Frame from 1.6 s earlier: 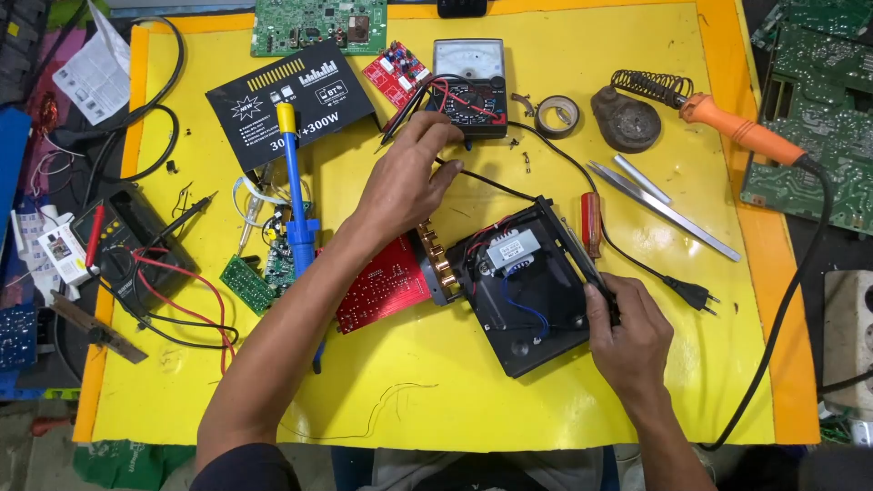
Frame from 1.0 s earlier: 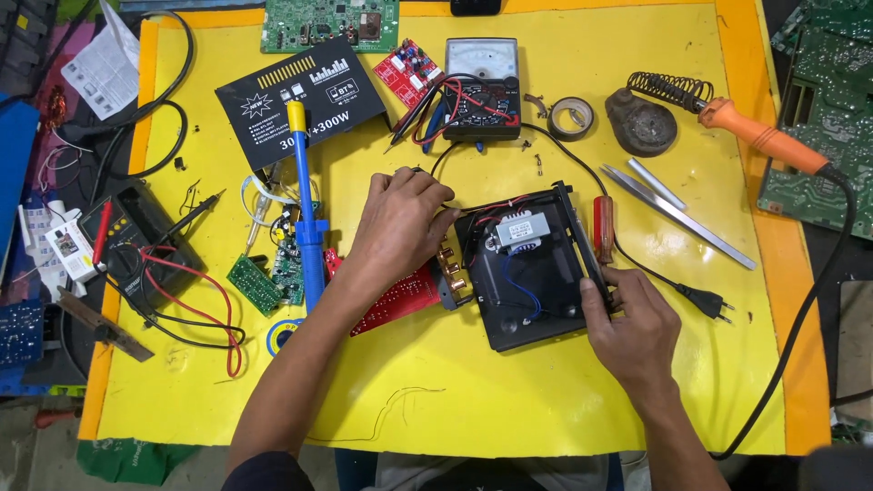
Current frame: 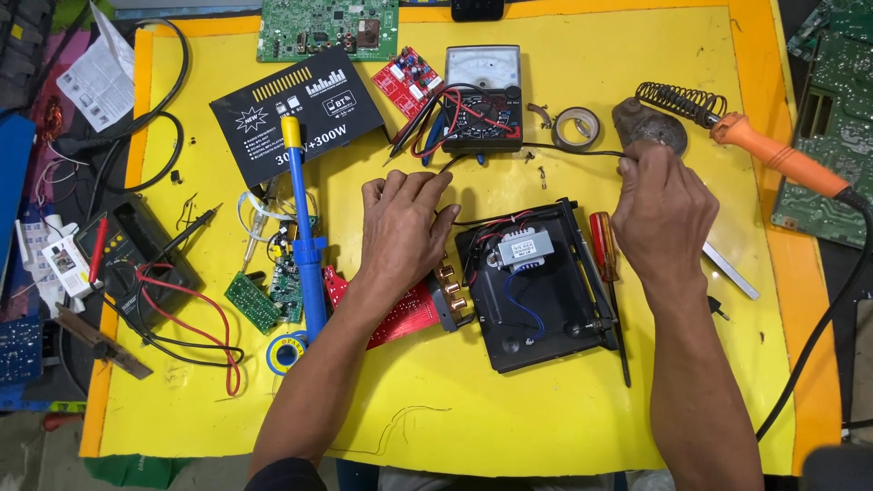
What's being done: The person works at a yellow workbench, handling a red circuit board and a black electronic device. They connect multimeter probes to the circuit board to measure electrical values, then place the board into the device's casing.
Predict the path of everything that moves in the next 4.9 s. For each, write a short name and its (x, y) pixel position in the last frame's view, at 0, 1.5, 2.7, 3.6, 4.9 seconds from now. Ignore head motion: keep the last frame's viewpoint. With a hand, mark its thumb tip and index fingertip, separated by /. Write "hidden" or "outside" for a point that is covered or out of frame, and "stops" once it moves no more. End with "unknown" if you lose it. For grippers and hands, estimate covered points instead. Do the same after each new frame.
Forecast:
black power cord with plug: (573, 151) (498, 71) (552, 72) (513, 98) (650, 305)
left hand: (456, 207)/(450, 180) (455, 208)/(454, 196) (461, 207)/(458, 199) (445, 193)/(449, 182) (510, 427)/(550, 336)
right hand: (630, 158)/(632, 157) (556, 160)/(558, 154) (575, 154)/(574, 120) (565, 142)/(566, 130) (590, 359)/(593, 349)

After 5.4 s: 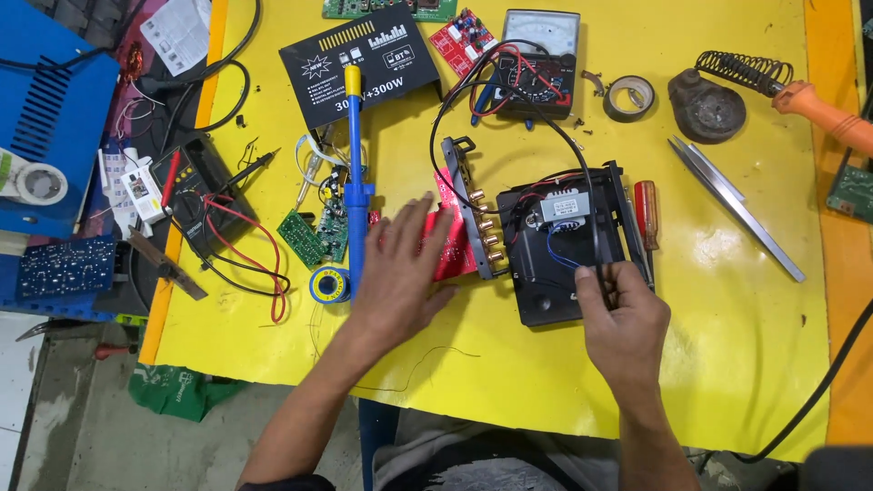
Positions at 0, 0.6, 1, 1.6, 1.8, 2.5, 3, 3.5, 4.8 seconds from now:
red circuit board with front panel: (447, 239) (404, 185) (403, 228) (439, 239) (438, 242) (443, 242) (443, 241) (440, 241) (509, 287)
black power cord with plug: (566, 136) (605, 105) (614, 113) (612, 130) (585, 129) (588, 130) (586, 130) (578, 133) (754, 299)
left hand: (454, 290)/(455, 214) (391, 201)/(374, 161) (346, 214)/(346, 201) (400, 240)/(380, 215) (409, 246)/(386, 220) (410, 235)/(395, 214) (413, 235)/(399, 214) (411, 236)/(400, 215) (480, 209)/(457, 208)
right hand: (589, 272)/(586, 282) (595, 285)/(614, 261) (548, 292)/(547, 270) (495, 284)/(493, 277) (491, 284)/(489, 277) (488, 287)/(496, 278) (489, 287)/(496, 279) (485, 288)/(488, 281) outside/(846, 419)

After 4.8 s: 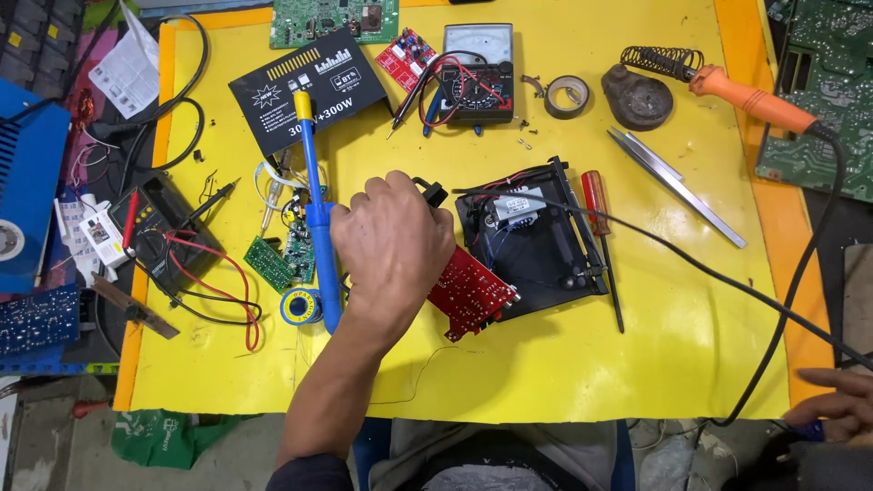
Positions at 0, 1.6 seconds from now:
black power cord with plug: (709, 269) (769, 306)
left hand: (427, 209)/(404, 211) (396, 280)/(367, 245)
right hand: (830, 441)/(804, 370) outside

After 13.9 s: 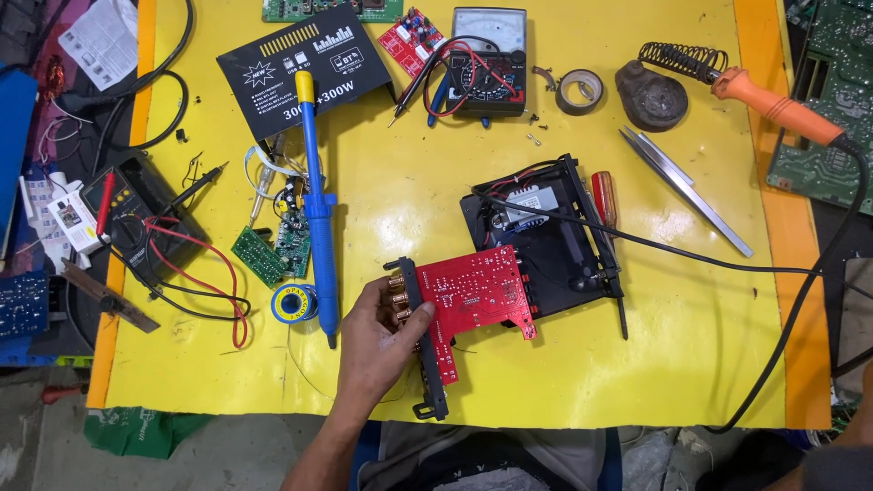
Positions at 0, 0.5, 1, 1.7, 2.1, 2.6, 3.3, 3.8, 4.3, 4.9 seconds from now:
black power cord with plug: hidden hidden (546, 401) (396, 210) (396, 205) (409, 218) (410, 219) (408, 219) (406, 219) (411, 225)
black multimeter probe: (411, 95) (411, 95) (411, 95) (420, 43) (428, 5) (466, 105) (469, 129) (472, 136) (471, 137) (505, 113)
red multimeter probe: (411, 89) (411, 89) (411, 89) (432, 54) (447, 30) (465, 120) (459, 122) (463, 127) (463, 128) (463, 137)
left hand: (440, 304)/(410, 285) (407, 298)/(376, 282) (525, 241)/(557, 225) (361, 84)/(384, 87) (381, 100)/(400, 80) (421, 121)/(430, 96) (419, 121)/(427, 97) (423, 123)/(433, 100) (424, 123)/(434, 100) (414, 117)/(402, 101)

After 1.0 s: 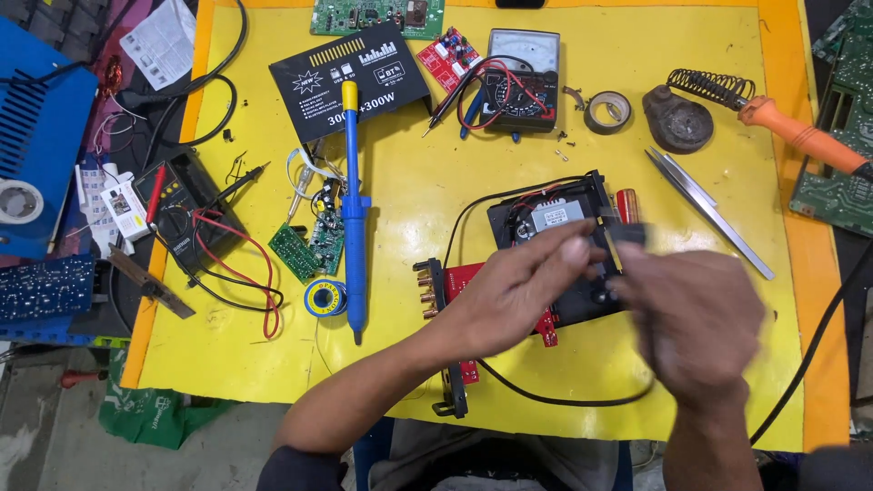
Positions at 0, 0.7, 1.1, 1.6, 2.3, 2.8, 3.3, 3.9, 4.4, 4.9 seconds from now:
red circuit board with front panel: (467, 307) (467, 307) (467, 307) (467, 307) (467, 307) (467, 307) (467, 307) (467, 307) (467, 307) (501, 291)
black power cord with plug: (573, 402) (436, 211) (436, 207) (447, 219) (447, 221) (445, 220) (444, 220) (446, 227) (469, 226) (529, 301)
black multimeter probe: (446, 106) (464, 57) (477, 23) (507, 116) (510, 138) (511, 146) (510, 147) (543, 126) (535, 102) (535, 102)
red multimeter probe: (446, 100) (474, 68) (492, 47) (504, 130) (496, 132) (499, 137) (499, 138) (496, 147) (513, 180) (496, 156)
left hand: (569, 241)/(595, 231) (412, 93)/(432, 97) (429, 108)/(445, 91) (465, 129)/(473, 107) (462, 129)/(470, 107) (465, 131)/(475, 110) (467, 131)/(477, 110) (456, 125)/(443, 110) (489, 150)/(477, 99) (486, 297)/(458, 237)
right hand: (654, 275)/(650, 267) (454, 94)/(458, 88) (495, 55)/(490, 38) (523, 133)/(508, 125) (529, 146)/(517, 133) (530, 154)/(520, 140) (529, 155)/(520, 141) (543, 138)/(539, 124) (527, 199)/(523, 175) unknown

